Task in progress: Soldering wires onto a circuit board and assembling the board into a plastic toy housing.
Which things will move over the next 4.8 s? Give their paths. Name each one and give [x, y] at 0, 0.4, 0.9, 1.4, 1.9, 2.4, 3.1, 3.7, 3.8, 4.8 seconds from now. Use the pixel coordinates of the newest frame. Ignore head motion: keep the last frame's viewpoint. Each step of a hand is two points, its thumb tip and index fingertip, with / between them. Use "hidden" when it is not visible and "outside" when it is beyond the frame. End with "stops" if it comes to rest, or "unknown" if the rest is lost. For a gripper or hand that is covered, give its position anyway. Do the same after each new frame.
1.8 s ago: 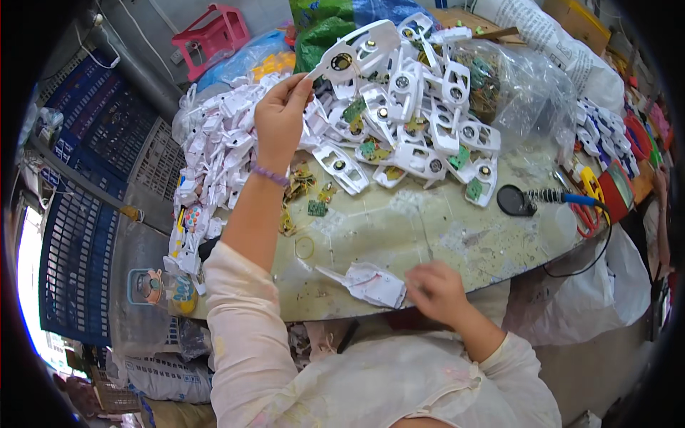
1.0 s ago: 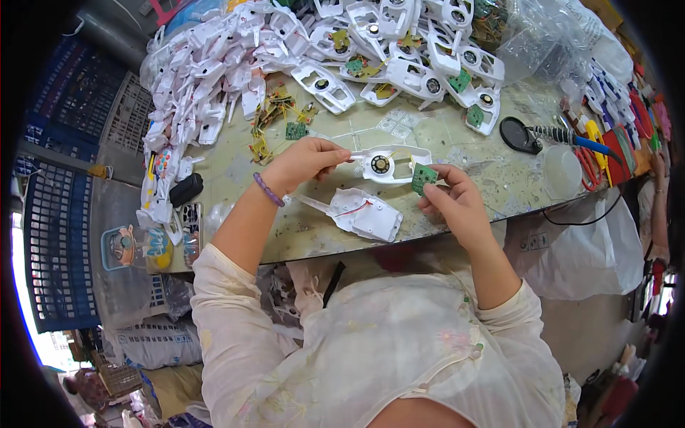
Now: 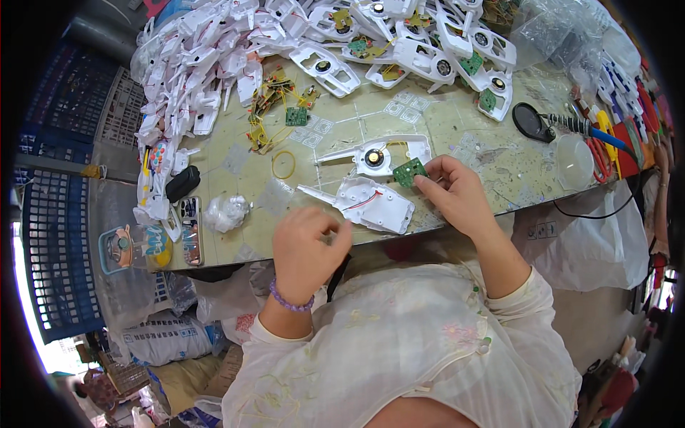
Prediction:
white toy front housing with speaker: [383, 156] [383, 156] [383, 156] [383, 156] [383, 156] [381, 161] [386, 170] [381, 183] [379, 183] [379, 162]
white toy back housing with red wires: [370, 205] [370, 205] [370, 205] [402, 213] [362, 193] [369, 176] [367, 172] [300, 196] [302, 195] [382, 240]
green circuit board: [409, 172] [409, 177] [417, 180] [410, 183] [418, 173] hidden hidden [379, 226] [384, 220] [401, 191]
left hand: [340, 223]/[334, 222] [380, 189]/[368, 176] [389, 190]/[386, 176] [386, 195]/[384, 184] [313, 170]/[312, 162] [394, 223]/[393, 219] [401, 202]/[402, 197] [341, 218]/[340, 216] [344, 215]/[343, 213] [389, 219]/[388, 210]
right hand: [418, 181]/[421, 175] [418, 185]/[421, 175] [424, 177]/[423, 167] [410, 178]/[410, 170] [408, 217]/[412, 205] [409, 194]/[399, 183] [435, 174]/[427, 163] [386, 221]/[378, 211] [392, 224]/[381, 216] [411, 218]/[413, 212]

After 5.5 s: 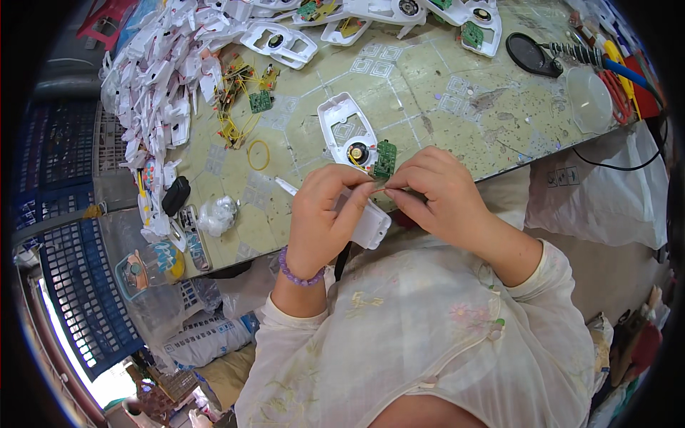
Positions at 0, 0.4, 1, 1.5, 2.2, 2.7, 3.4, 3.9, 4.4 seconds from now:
white toy back housing with red wires: [363, 221] [374, 218] [376, 221] [380, 218] [393, 214] stops
blue-handled soldering iron: [607, 63] [607, 63] [607, 63] [607, 63] [607, 63] [609, 64] [543, 178] [493, 181] [490, 180]
left hand: [367, 191]/[364, 181] [377, 200]/[375, 191] [378, 198]/[377, 187] [386, 181]/[388, 170] stops
right hand: [392, 201]/[394, 189] [400, 196]/[402, 187] [396, 176]/[387, 136] [404, 179]/[386, 141] [598, 77]/[605, 68] [608, 52]/[602, 54] [590, 185]/[584, 171] [518, 187]/[519, 175] [514, 190]/[516, 176]

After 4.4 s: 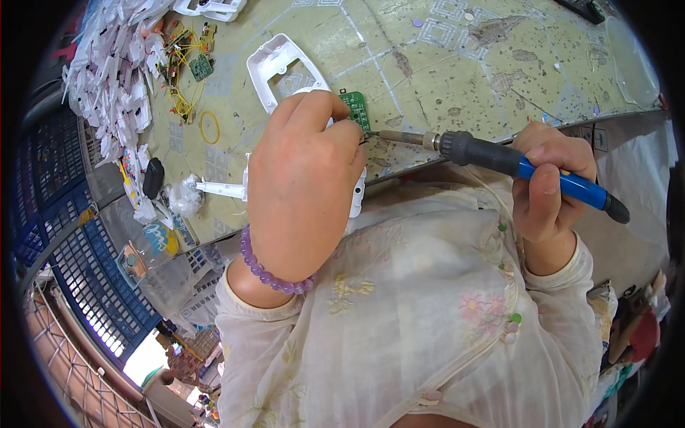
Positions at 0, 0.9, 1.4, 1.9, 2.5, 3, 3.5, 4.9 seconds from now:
green circuit board: [355, 111] [355, 113] [356, 114] [356, 114] [348, 120] [341, 122] [344, 124] hidden
blue-handled soldering iron: [499, 158] [499, 162] [500, 164] [510, 164] [556, 165] [558, 163] [546, 181] [452, 219]
right hand: [534, 175]/[539, 152] [534, 185]/[539, 161] [533, 185]/[536, 161] [556, 190]/[548, 161] [587, 179]/[580, 155] [593, 175]/[581, 154] [583, 182]/[576, 158] [482, 229]/[498, 209]

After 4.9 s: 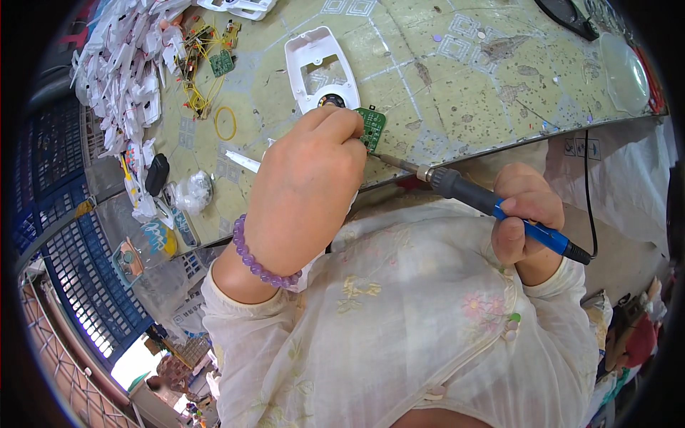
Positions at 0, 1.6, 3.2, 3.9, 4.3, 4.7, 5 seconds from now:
white toy front housing with speaker: [323, 79] [323, 79] [323, 79] [323, 79] [323, 79] [337, 106] [352, 94]
white toy back housing with red wires: [268, 169] [268, 169] [268, 169] [309, 187] [300, 167] [296, 92] [316, 80]
blue-handled soldering iron: [479, 199] [468, 216] hidden hidden hidden hidden hidden
right hand: [493, 223]/[507, 203] [469, 246]/[487, 231] unknown

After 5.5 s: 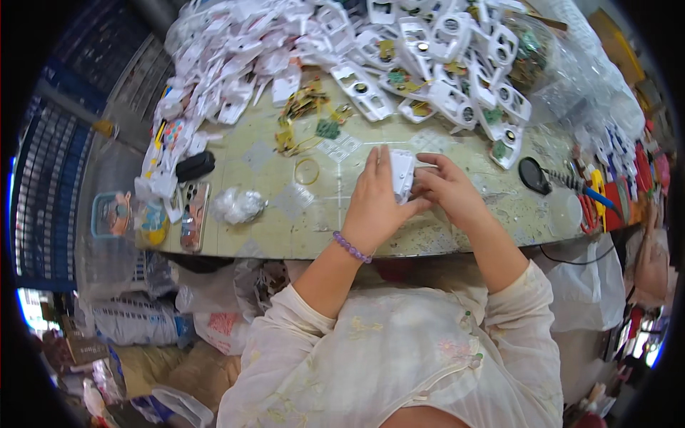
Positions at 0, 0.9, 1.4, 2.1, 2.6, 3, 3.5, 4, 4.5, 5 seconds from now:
white toy front housing with speaker: [400, 184] [272, 309] hidden hidden hidden hidden hidden hidden hidden hidden
white toy back housing with red wires: [399, 173] [264, 305] hidden hidden hidden hidden hidden hidden hidden hidden
white toy back housing with red wires: hidden hidden hidden hidden hidden hidden [249, 17] [309, 147] [389, 214] [376, 201]
left hand: [415, 197]/[382, 145] [249, 312]/[264, 287] [285, 280]/[270, 284] [292, 191]/[290, 175] [348, 88]/[346, 85] [258, 40]/[259, 38] [254, 13]/[249, 17] [260, 135]/[275, 155] [405, 236]/[379, 183] [367, 223]/[357, 194]
right hand: [414, 174]/[413, 160] [419, 247]/[409, 225] [405, 260]/[398, 243] [441, 232]/[440, 225] [437, 232]/[439, 226] [436, 234]/[437, 225] [436, 239]/[438, 228] [437, 227]/[438, 220] [438, 227]/[439, 218] [493, 111]/[494, 106]

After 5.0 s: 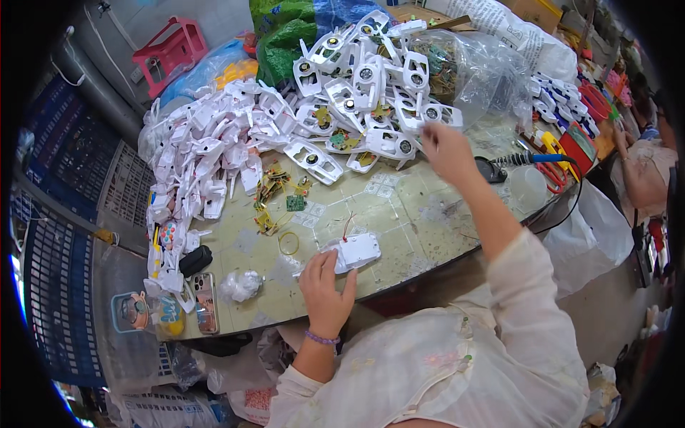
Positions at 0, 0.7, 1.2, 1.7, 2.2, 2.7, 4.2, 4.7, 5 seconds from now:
white toy back housing with red wires: [351, 254] [354, 257] [354, 257] [354, 257] [354, 257] hidden [357, 254] [396, 277] [387, 274]
white toy front housing with speaker: [415, 71] [421, 70] [410, 56] [420, 70] [420, 70] [420, 70] hidden hidden hidden
white toy front housing with speaker: [330, 49] [330, 49] [330, 49] [337, 46] [327, 70] [384, 219] stops
green circuit board: hidden hidden hidden hidden hidden [352, 236] [408, 239] [412, 219] [409, 220]
left hand: [351, 274]/[334, 253] [361, 282]/[348, 257] [356, 283]/[342, 264] [353, 283]/[343, 267] [348, 278]/[332, 256] [363, 242]/[367, 218] [373, 259]/[345, 224] [398, 265]/[393, 250] [358, 239]/[357, 225]
right hand: [424, 138]/[424, 133] [432, 81]/[437, 74] [412, 71]/[417, 64] [329, 64]/[334, 57] [353, 77]/[345, 76] [421, 215]/[405, 214] [414, 241]/[411, 233] [418, 222]/[409, 205] [415, 225]/[405, 206]

